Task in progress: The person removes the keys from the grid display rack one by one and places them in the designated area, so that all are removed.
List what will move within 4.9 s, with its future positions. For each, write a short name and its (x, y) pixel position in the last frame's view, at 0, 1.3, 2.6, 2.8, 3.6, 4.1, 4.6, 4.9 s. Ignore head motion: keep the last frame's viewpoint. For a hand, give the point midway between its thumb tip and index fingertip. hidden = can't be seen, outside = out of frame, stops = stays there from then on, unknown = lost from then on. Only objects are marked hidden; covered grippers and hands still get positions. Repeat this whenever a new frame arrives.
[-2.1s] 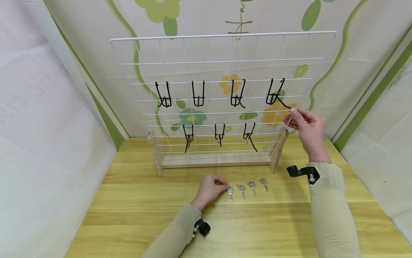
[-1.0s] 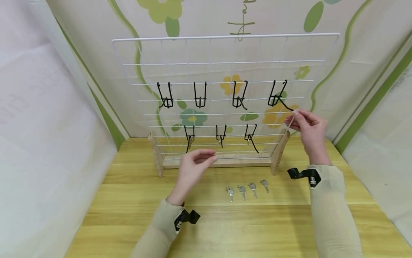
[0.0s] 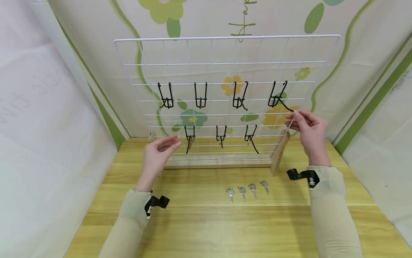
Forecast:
silver key: (191, 145) (194, 144) (190, 155) (189, 159) (201, 181) (210, 191) (216, 197) (216, 196)
left hand: (177, 140) (190, 142) (185, 152) (185, 157) (197, 179) (207, 186) (215, 192) (214, 193)

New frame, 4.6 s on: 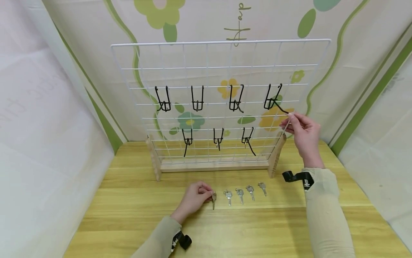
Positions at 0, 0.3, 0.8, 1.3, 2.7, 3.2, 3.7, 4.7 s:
silver key: (217, 145) (217, 145) (217, 145) (217, 145) (217, 144) (218, 145) (219, 152) (215, 170)
left hand: (213, 194) (212, 195) (211, 195) (210, 189) (218, 144) (218, 143) (218, 148) (214, 167)

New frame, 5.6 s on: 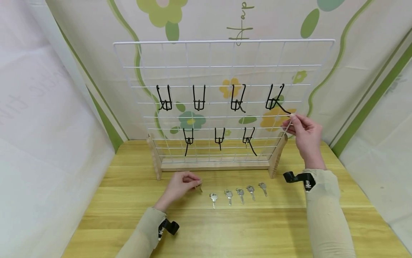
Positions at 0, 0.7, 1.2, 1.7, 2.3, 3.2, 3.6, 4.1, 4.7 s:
silver key: (199, 188) (197, 196) (197, 196) (195, 203) (201, 200) (203, 202) (202, 201) stops
left hand: (199, 183) (198, 190) (197, 190) (197, 197) (202, 193) (206, 197) (206, 198) (222, 172) (245, 147)

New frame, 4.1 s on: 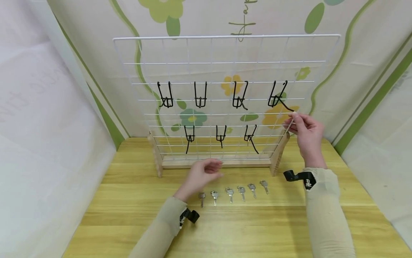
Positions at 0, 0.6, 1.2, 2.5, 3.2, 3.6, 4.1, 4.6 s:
silver key: (248, 143) (248, 143) (249, 142) (252, 148) (258, 161) (249, 178) (208, 184) (191, 197)
left hand: (223, 170) (247, 145) (252, 142) (251, 145) (257, 157) (250, 171) (207, 178) (192, 191)

